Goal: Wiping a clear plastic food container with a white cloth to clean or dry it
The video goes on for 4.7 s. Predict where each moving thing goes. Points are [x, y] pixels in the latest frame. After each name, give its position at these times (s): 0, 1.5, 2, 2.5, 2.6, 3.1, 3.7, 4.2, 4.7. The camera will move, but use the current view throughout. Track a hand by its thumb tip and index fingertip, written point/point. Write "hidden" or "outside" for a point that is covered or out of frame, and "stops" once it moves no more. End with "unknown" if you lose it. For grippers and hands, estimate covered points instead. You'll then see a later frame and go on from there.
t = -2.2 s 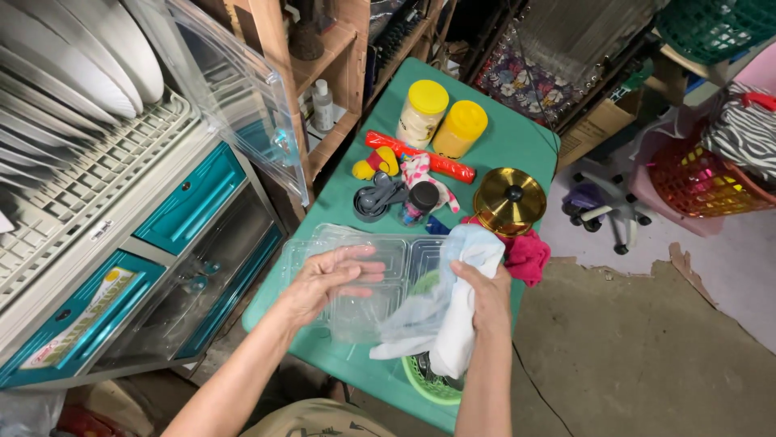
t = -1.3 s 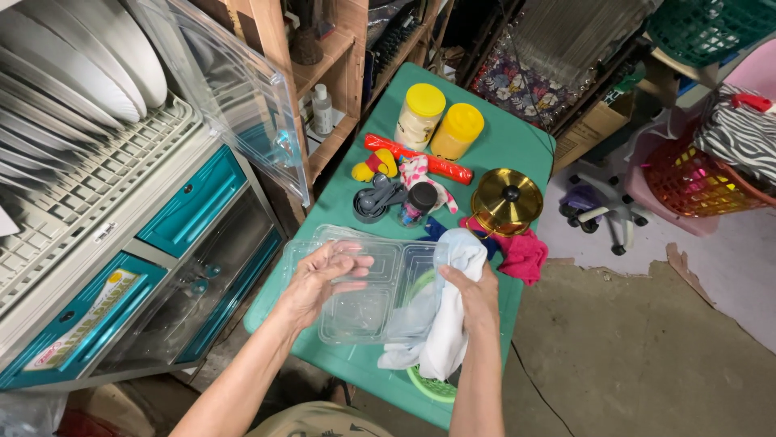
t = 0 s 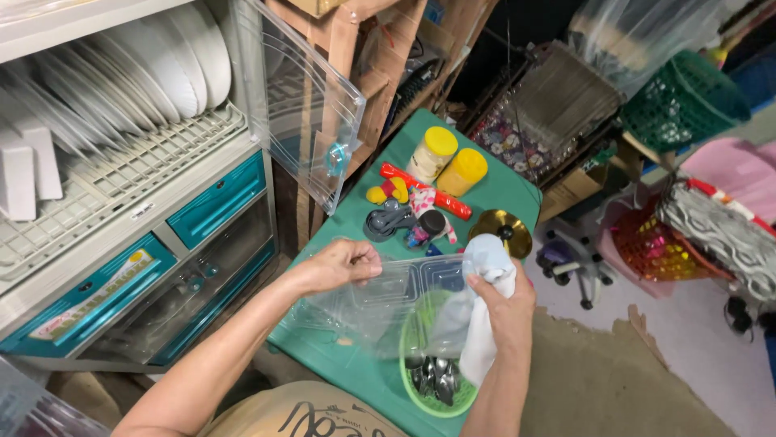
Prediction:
clear plastic divided food container: [410, 303] [469, 260] [471, 263] [469, 266] [472, 264] [469, 266] [454, 281] [429, 285] [400, 295]
white and pale blue cloth: [478, 303] [464, 340] [458, 339] [452, 342] [455, 340] [455, 339] [447, 348] [445, 348] [464, 357]
left hand: [378, 269]/[372, 273] [402, 274]/[403, 274] [401, 273]/[406, 283] [398, 272]/[410, 284] [396, 269]/[409, 281] [394, 276]/[403, 282] [386, 287]/[394, 293] [376, 280]/[387, 290] [377, 289]/[392, 278]
right hand: [471, 277]/[487, 255] [494, 315]/[493, 295] [492, 314]/[491, 298] [488, 317]/[485, 301] [492, 318]/[489, 301] [489, 320]/[491, 304] [477, 330]/[475, 317] [459, 334]/[456, 321] [513, 340]/[492, 321]

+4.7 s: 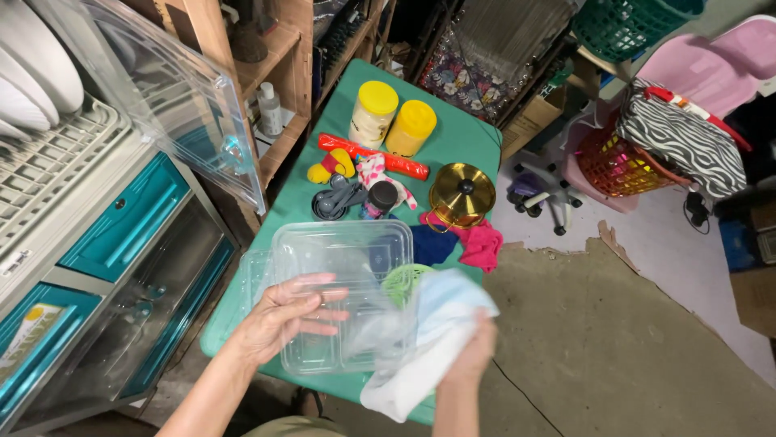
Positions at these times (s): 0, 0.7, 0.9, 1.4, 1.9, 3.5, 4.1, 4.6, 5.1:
clear plastic divided food container: [344, 295] [358, 331] [352, 331] [350, 336] [357, 357] [369, 247] [348, 242] [255, 250] [157, 255]
white and pale blue cloth: [430, 337] [425, 308] [424, 303] [414, 335] [421, 309] [411, 314] [399, 301] [346, 296] [282, 289]
left hand: [315, 297]/[333, 277] [338, 327]/[353, 307] [335, 326]/[351, 307] [338, 321]/[354, 305] [338, 342]/[357, 328] [298, 272]/[319, 279] [285, 283]/[298, 284] [211, 285]/[231, 288] [186, 320]/[192, 302]
right hand: [478, 311]/[456, 291] [433, 289]/[443, 256] [429, 284]/[440, 252] [417, 314]/[434, 275] [420, 314]/[412, 268] [442, 288]/[451, 261] [424, 275]/[441, 242] unknown

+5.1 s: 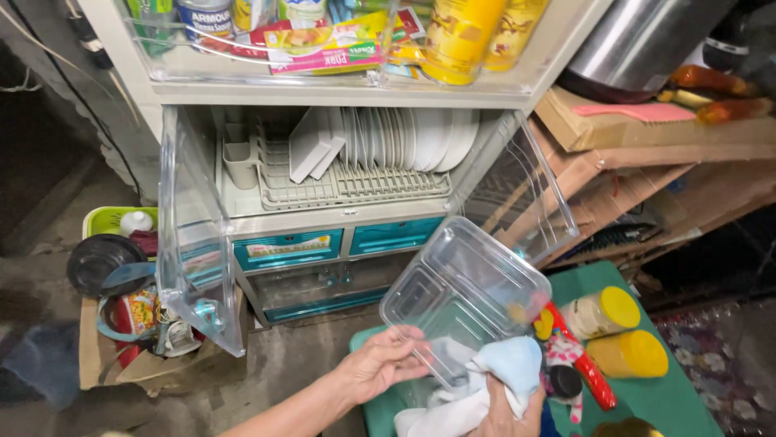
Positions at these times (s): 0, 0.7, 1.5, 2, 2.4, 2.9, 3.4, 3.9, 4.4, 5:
clear plastic divided food container: [464, 303] [317, 167] [306, 167] [307, 162] [306, 157] [306, 157] hidden hidden hidden hidden
white and pale blue cloth: [475, 388] [459, 338] [438, 286] [450, 295] [510, 323] [605, 436] outside outside outside outside
clear plastic divided food container: [438, 377] [438, 377] [438, 377] [438, 377] [438, 377] [438, 377] [439, 369] [448, 376] [463, 384] [468, 378]
left hand: [407, 341]/[415, 332] [317, 211]/[318, 205] [295, 186]/[299, 181] [286, 179]/[308, 183] [324, 184]/[343, 189] [408, 262]/[413, 264] [411, 335]/[408, 320] [424, 344]/[420, 338] [450, 359]/[456, 356] [453, 344]/[462, 347]
right hand: [492, 379]/[491, 364] [488, 343]/[484, 330] [475, 287]/[499, 264] [494, 304]/[522, 280] [571, 347]/[589, 328] outside outside outside outside outside

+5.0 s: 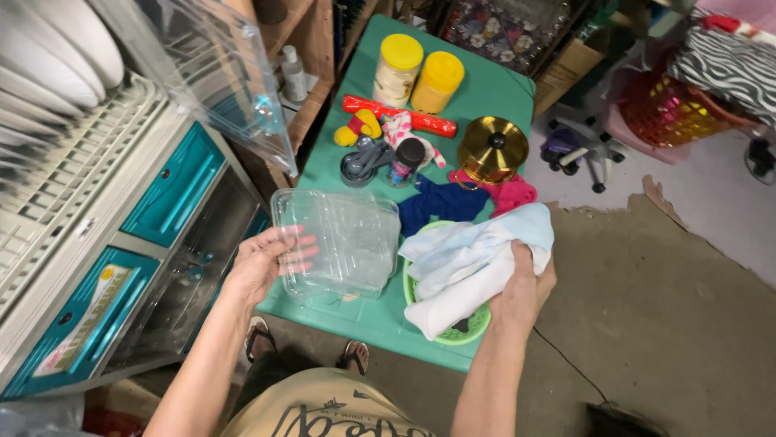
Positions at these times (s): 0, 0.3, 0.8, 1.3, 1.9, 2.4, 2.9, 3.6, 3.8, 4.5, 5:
white and pale blue cloth: [473, 261] [442, 272] [445, 284] [445, 284] [445, 284] [445, 284] [445, 284] [428, 272] [428, 269] [385, 279] [418, 238]
clear plastic divided food container: [336, 243] [374, 215] [488, 255] [546, 358] [554, 325] [581, 359] [546, 271] [389, 208] [371, 215] [410, 213] [392, 252]
left hand: [292, 240]/[303, 232] [326, 225]/[335, 215] [437, 253]/[446, 246] [443, 283]/[449, 282] [438, 270]/[445, 268] [427, 268]/[435, 268] [425, 263]/[428, 258] [367, 225]/[378, 205] [352, 221]/[364, 198] [388, 242]/[395, 193] [393, 292]/[403, 241]
right hand: [516, 243]/[529, 228] [465, 244]/[492, 243] [518, 289]/[511, 281] [566, 375]/[560, 372] [578, 377]/[571, 366] [574, 367]/[570, 371] [566, 316]/[560, 309] [434, 253]/[461, 238] [429, 268]/[459, 245] [378, 281]/[407, 236] [424, 210]/[463, 179]

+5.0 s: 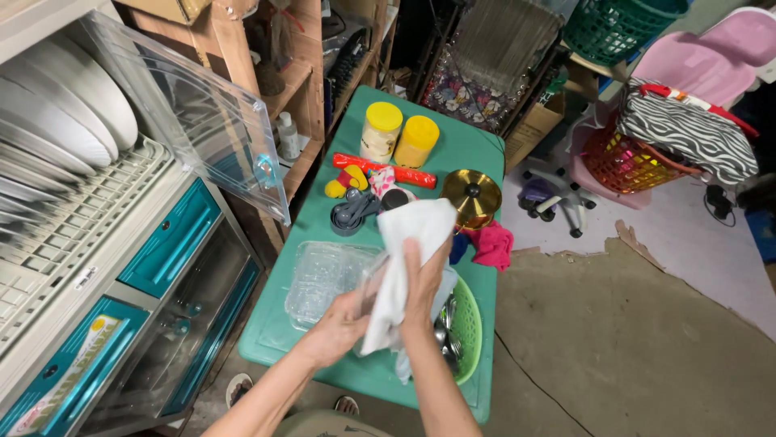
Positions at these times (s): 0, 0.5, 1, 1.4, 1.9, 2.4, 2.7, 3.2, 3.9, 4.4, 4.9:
white and pale blue cloth: [407, 267] [380, 301] [387, 300] [404, 295] [387, 312] [411, 300] [390, 298] [375, 305] [431, 293] [394, 308] [400, 310]
clear plastic divided food container: [386, 277] [361, 246] [369, 241] [364, 242] [366, 246] [358, 265] [375, 228] [344, 230] [371, 252] [369, 239] [366, 248]
left hand: [387, 319]/[395, 273] [359, 283]/[361, 232] [342, 275]/[349, 233] [348, 279]/[338, 230] [357, 293]/[346, 238] [331, 276]/[334, 231] [322, 282]/[343, 240] [354, 273]/[367, 245] [374, 305]/[387, 285] [374, 292]/[386, 285] [371, 292]/[378, 272]
right hand: [412, 243]/[445, 217] [378, 281]/[412, 259] [401, 281]/[427, 266] [438, 272]/[421, 258] [421, 280]/[408, 268] [440, 272]/[430, 259] [428, 276]/[421, 266] [406, 287]/[399, 269] [459, 265]/[456, 252] [419, 283]/[418, 267] [417, 283]/[421, 270]

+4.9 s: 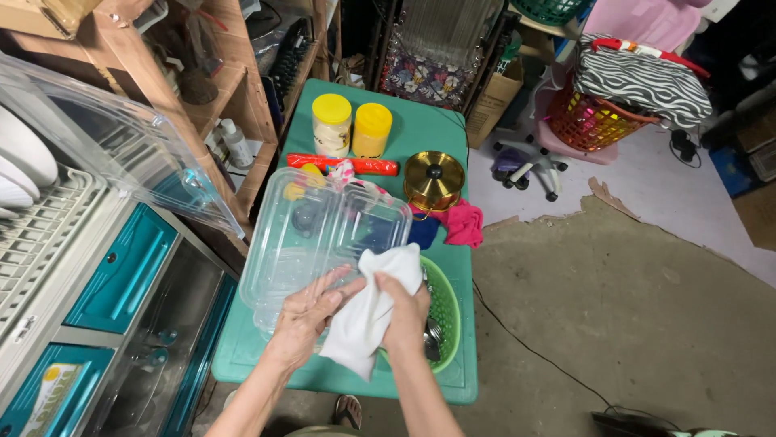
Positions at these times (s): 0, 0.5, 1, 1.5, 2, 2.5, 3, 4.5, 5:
white and pale blue cloth: [370, 306] [402, 288] [373, 301] [377, 305] [378, 293] [381, 303] [369, 301] [370, 316] [390, 303]
clear plastic divided food container: [325, 249] [316, 260] [353, 212] [342, 232] [346, 239] [355, 246] [353, 239] [341, 224] [339, 243]
left hand: [335, 294]/[343, 270] [314, 308]/[335, 288] [312, 281]/[330, 252] [347, 295]/[351, 269] [348, 304]/[357, 276] [349, 312]/[359, 285] [350, 303]/[357, 278] [341, 279]/[336, 250] [347, 305]/[350, 281]
right hand: [383, 277]/[387, 262] [412, 258]/[415, 243] [398, 274]/[400, 257] [393, 277]/[394, 263] [398, 261]/[399, 250] [402, 267]/[401, 258] [371, 274]/[392, 254] [378, 291]/[386, 272] [400, 275]/[405, 261]

